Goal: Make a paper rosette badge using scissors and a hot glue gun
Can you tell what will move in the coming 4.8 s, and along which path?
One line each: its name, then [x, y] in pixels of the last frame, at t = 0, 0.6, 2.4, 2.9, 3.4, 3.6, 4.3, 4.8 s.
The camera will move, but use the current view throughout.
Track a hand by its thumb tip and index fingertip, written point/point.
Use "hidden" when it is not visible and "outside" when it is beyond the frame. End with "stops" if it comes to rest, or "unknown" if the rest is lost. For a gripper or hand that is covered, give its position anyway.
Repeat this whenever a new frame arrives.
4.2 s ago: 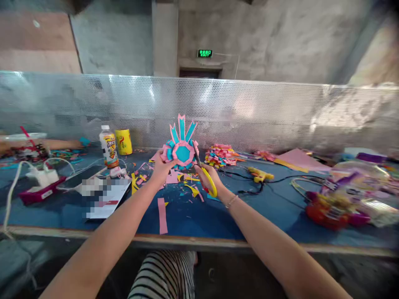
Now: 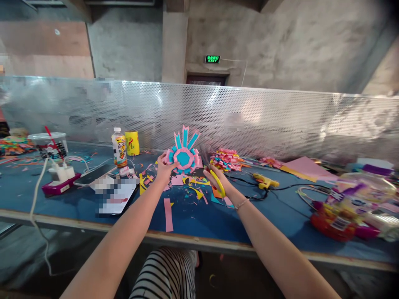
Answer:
pink and blue paper rosette: [183, 157] [183, 157] [186, 163] stops
yellow-handled scissors: [218, 172] [211, 173] [213, 175] stops
left hand: [179, 163]/[167, 154] [178, 162]/[169, 154] [181, 167]/[174, 155] stops

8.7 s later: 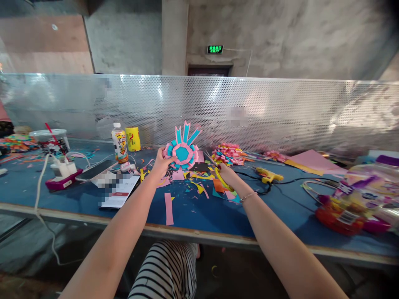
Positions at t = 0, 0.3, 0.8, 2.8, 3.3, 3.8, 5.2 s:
pink and blue paper rosette: [182, 153] [183, 153] [185, 155] [186, 173] [186, 179] [190, 167] [192, 169]
yellow-handled scissors: [218, 172] [216, 182] [220, 187] stops
left hand: [177, 157]/[169, 148] [178, 157]/[170, 149] [180, 157]/[173, 151] [180, 171]/[183, 157] [180, 173]/[183, 157] [173, 153]/[174, 156] [186, 168]/[180, 159]
right hand: [210, 172]/[215, 169] [212, 176]/[217, 169] [195, 171]/[196, 175] [213, 160]/[211, 156] [203, 177]/[198, 170] [206, 169]/[206, 164] [202, 168]/[200, 164]

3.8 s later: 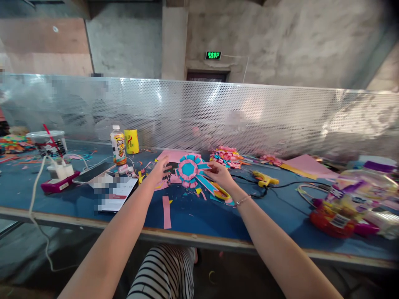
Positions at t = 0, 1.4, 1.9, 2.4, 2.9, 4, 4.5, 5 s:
small pink paper piece: [175, 179] hidden hidden hidden hidden hidden [172, 169] [169, 176]
left hand: [172, 156]/[172, 159] [185, 171]/[179, 161] [183, 174]/[177, 165] [179, 175]/[176, 165] [181, 172]/[177, 165] unknown
right hand: [204, 172]/[204, 168] [200, 171]/[198, 167] [198, 178]/[199, 170] [198, 178]/[201, 170] [200, 177]/[201, 168] [200, 175]/[202, 170] [205, 176]/[203, 168] [200, 181]/[203, 183]

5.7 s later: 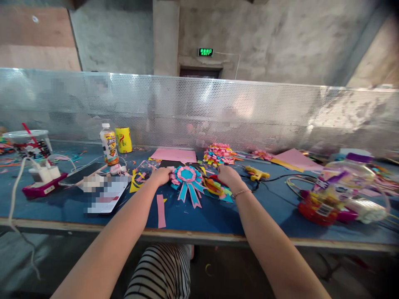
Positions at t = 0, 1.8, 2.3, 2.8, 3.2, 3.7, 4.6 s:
yellow-handled scissors: [213, 183] [213, 157] [202, 168] [193, 173] [193, 173] [192, 172] hidden
small pink paper piece: hidden [166, 157] [168, 157] [170, 157] [172, 157] [173, 158] [175, 160]
left hand: [169, 175]/[173, 174] [169, 158]/[165, 161] [172, 161]/[168, 163] [174, 161]/[172, 160] [175, 162]/[173, 161] stops
right hand: [218, 176]/[217, 174] [209, 157]/[212, 161] [201, 166]/[200, 166] [192, 176]/[191, 168] stops

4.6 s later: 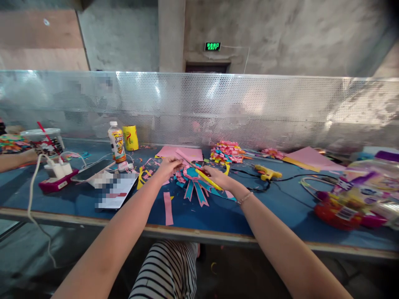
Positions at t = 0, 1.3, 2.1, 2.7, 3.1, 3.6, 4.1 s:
small pink paper piece: [182, 158] [185, 161] [185, 163] [186, 164] stops
left hand: [184, 160]/[180, 162] [187, 163]/[183, 165] [190, 167]/[188, 169] [190, 168]/[188, 169] [186, 164]/[184, 166] [186, 171]/[190, 172] [185, 167]/[190, 167]

